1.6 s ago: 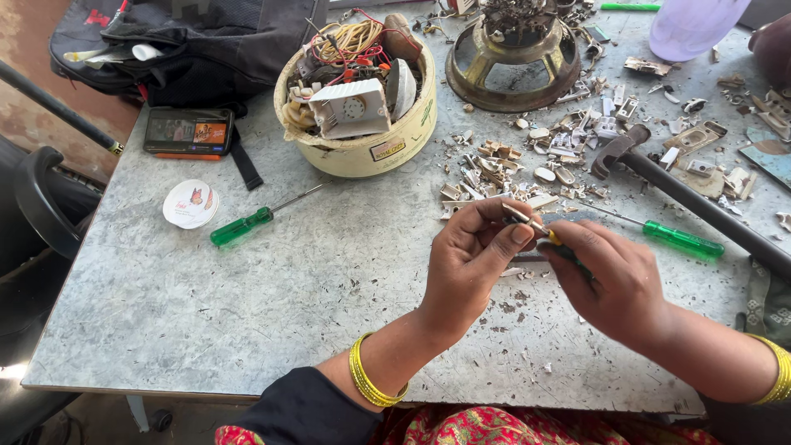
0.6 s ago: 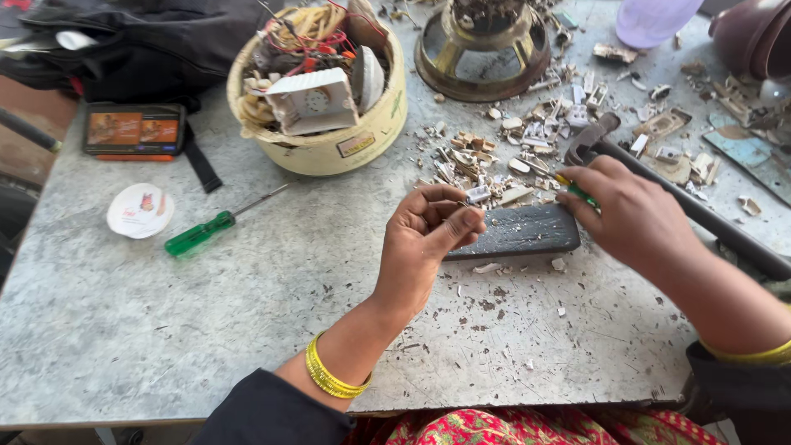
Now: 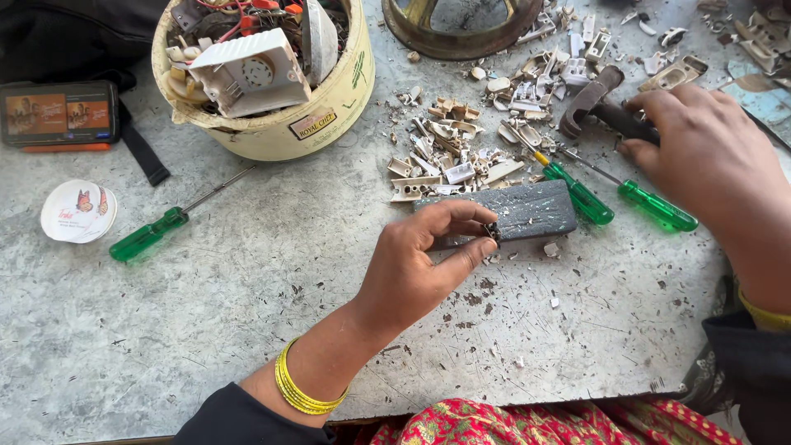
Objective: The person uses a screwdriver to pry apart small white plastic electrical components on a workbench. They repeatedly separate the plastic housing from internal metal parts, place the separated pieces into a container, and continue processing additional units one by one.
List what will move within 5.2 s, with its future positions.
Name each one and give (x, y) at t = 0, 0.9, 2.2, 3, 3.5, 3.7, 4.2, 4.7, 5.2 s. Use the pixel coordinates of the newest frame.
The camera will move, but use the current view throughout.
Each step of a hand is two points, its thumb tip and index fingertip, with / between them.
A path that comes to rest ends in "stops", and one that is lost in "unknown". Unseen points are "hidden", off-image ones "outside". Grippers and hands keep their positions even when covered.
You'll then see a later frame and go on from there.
claw hammer: (661, 138) (538, 211) (559, 210) (613, 137) (640, 163) stops
small electrical switch component: (491, 231) (447, 224) (447, 224) (460, 234) (492, 222) (505, 225) (508, 238) stops
left hand: (488, 251)/(487, 222) (486, 264)/(438, 152) (477, 256)/(438, 153) (483, 242)/(482, 224) (475, 223)/(494, 203) (488, 243)/(497, 209) (495, 255)/(496, 228) (493, 254)/(504, 235) (487, 246)/(494, 228)
right hand: (631, 150)/(643, 106) (550, 243)/(541, 215) (537, 231)/(523, 199) (571, 169)/(573, 145) (514, 247)/(514, 212) (522, 243)/(524, 225) (515, 271)/(517, 230) (520, 264)/(521, 238) (518, 266)/(508, 217)

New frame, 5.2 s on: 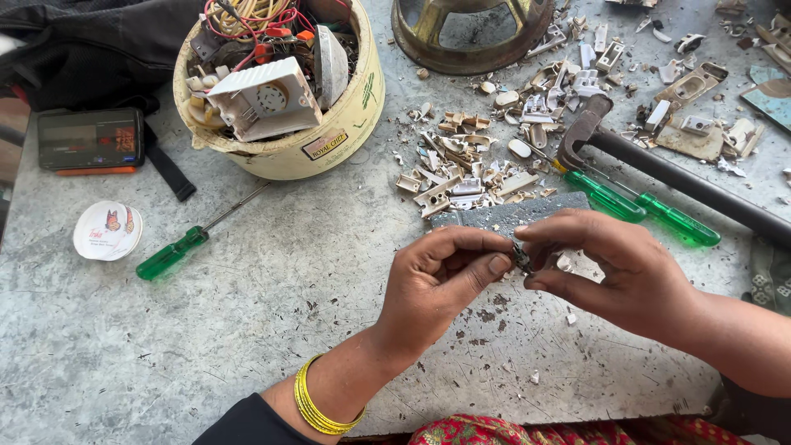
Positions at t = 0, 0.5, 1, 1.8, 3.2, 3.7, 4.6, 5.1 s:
claw hammer: (667, 174) (667, 174) (667, 174) (667, 174) (657, 192) (628, 246) (661, 153) (645, 162)
small electrical switch component: (520, 257) (522, 265) (521, 250) (522, 251) (480, 232) hidden hidden (503, 207)
left hand: (499, 267)/(506, 248) (503, 269)/(509, 257) (504, 269)/(501, 243) (508, 270)/(497, 255) (459, 241)/(466, 201) (495, 279)/(451, 170) (499, 259)/(494, 189) (497, 250)/(489, 190)
right hand: (533, 287)/(521, 236) (532, 294)/(519, 247) (550, 258)/(521, 232) (537, 267)/(517, 251) (608, 203)/(610, 159) (576, 268)/(542, 227) (619, 162)/(611, 119) (515, 222)/(505, 195)

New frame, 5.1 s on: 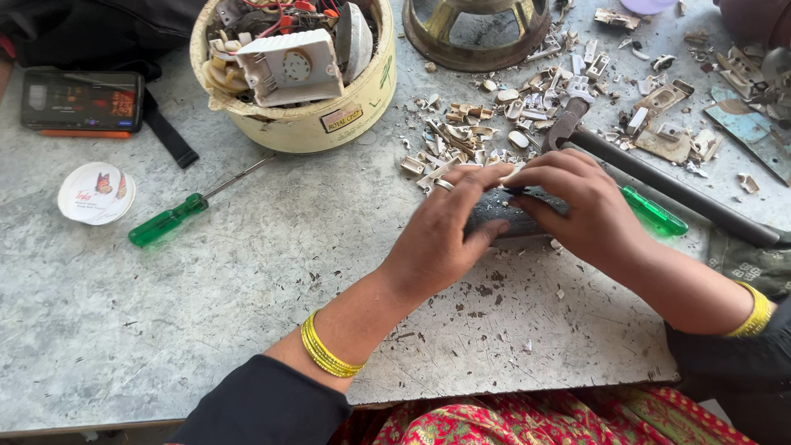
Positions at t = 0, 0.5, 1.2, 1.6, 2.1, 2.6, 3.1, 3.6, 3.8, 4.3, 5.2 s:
green screwdriver with yellow collar: (570, 175) (570, 175) (570, 175) (570, 175) (571, 176) (578, 181) (583, 176) (639, 162) (611, 200) (590, 192) (587, 174)
small electrical switch component: (513, 192) (520, 210) (523, 229) (514, 214) (511, 212) (504, 207) (519, 214) (497, 203) (482, 182) (483, 199) (481, 206)
plain green screwdriver: (633, 199) (633, 199) (633, 199) (633, 199) (633, 199) (623, 219) (621, 212) (620, 203) stops
left hand: (509, 227)/(509, 168) (509, 226)/(515, 200) (504, 237)/(514, 218) (496, 217)/(500, 203) (494, 213)/(501, 202) (496, 221)/(491, 202) (504, 228)/(502, 212) (495, 226)/(495, 200) (479, 205)/(478, 181) (479, 219)/(490, 191) (477, 217)/(480, 204)
right hand: (520, 208)/(513, 182) (529, 244)/(533, 214) (537, 251)/(537, 224) (594, 190)/(604, 178) (592, 212)/(604, 186) (605, 193)/(617, 189) (597, 191)/(605, 177) (670, 175)/(654, 161) (622, 212)/(615, 198) (619, 210)/(616, 179) (614, 175)/(615, 149)

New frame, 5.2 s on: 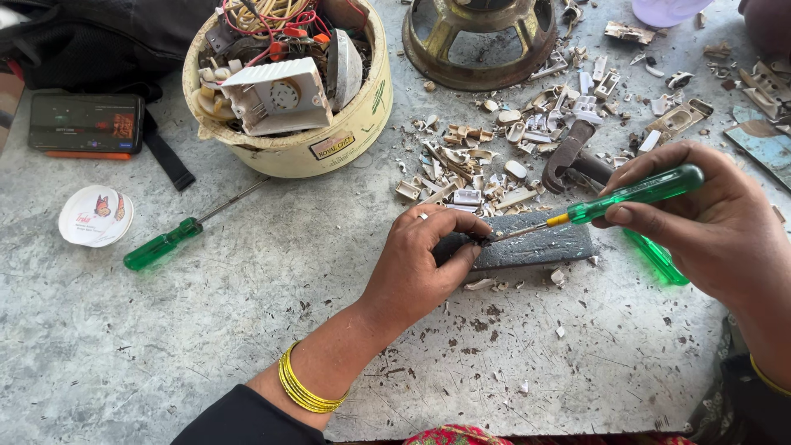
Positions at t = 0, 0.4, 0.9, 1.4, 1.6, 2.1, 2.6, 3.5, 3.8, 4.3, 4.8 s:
green screwdriver with yellow collar: (596, 209) (592, 207) (585, 224) (565, 212) (562, 198) (537, 230) (545, 258) (493, 326) (480, 330) (556, 233) (579, 216)
left hand: (477, 251)/(481, 237) (486, 263)/(490, 235) (487, 267)/(492, 242) (484, 267)/(492, 240) (482, 265)/(489, 241) (481, 264)/(488, 242) (485, 268)/(489, 248) (465, 244)/(470, 242) (472, 239)/(467, 241) (470, 249)/(482, 245) (481, 257)/(483, 238)
right hand: (625, 211)/(628, 182) (616, 208)/(619, 181) (604, 234)/(618, 198) (576, 210)/(594, 175) (570, 190)/(588, 155) (521, 245)/(539, 205) (537, 270)/(562, 233) (499, 365)/(488, 342) (481, 374)/(473, 354) (570, 230)/(594, 202) (547, 222)/(554, 200)

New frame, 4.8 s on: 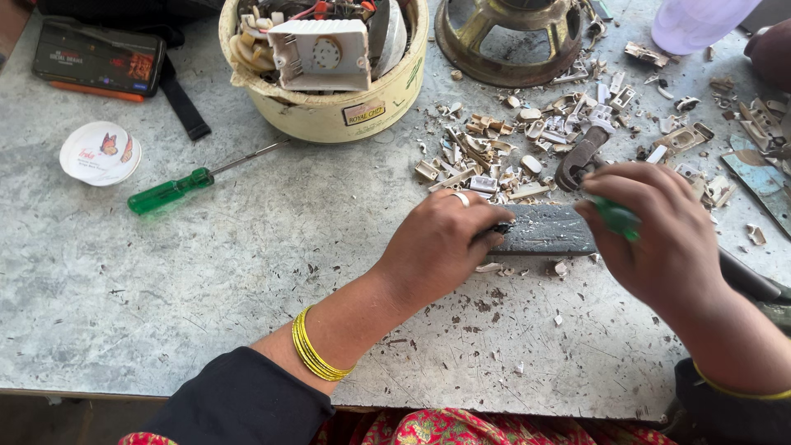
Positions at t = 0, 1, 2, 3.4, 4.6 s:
green screwdriver with yellow collar: (606, 210) (583, 197) (583, 197) (583, 197) (583, 205)
small electrical switch component: (502, 227) (534, 245) (523, 242) (531, 239) (523, 237)
left hand: (505, 239)/(509, 222) (527, 258)/(531, 238) (521, 253)/(523, 233) (524, 255)/(530, 227) (514, 233)/(524, 224)
right hand: (573, 214)/(585, 192) (547, 259)/(547, 241) (535, 259)/(543, 238) (553, 248)/(532, 231) (589, 210)/(585, 185)

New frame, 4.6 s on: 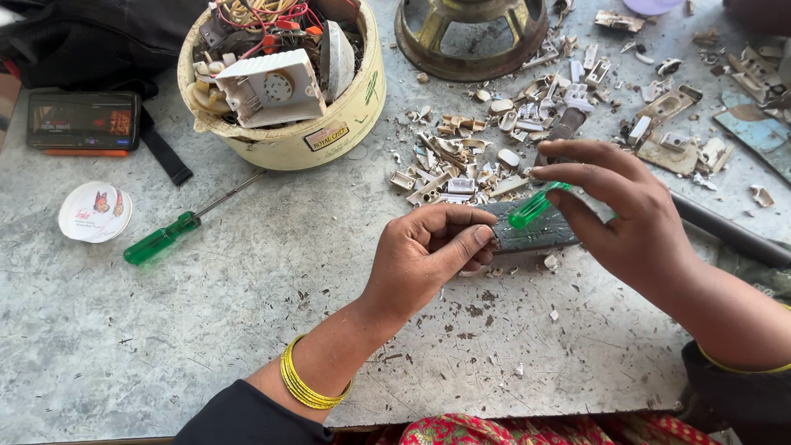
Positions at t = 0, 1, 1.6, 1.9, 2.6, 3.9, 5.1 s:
small electrical switch component: (491, 237) (507, 254) (504, 243) (503, 244) (510, 256) stops
left hand: (479, 236)/(491, 224) (497, 268)/(501, 253) (494, 254)/(501, 232) (491, 252)/(497, 238) (503, 273)/(506, 251) (494, 265)/(502, 246) (507, 276)/(504, 253)
right hand: (554, 200)/(544, 177) (516, 270)/(519, 247) (530, 251)/(518, 234) (521, 265)/(522, 240) (514, 279)/(519, 245) (513, 284)/(524, 263) (515, 279)/(513, 253)

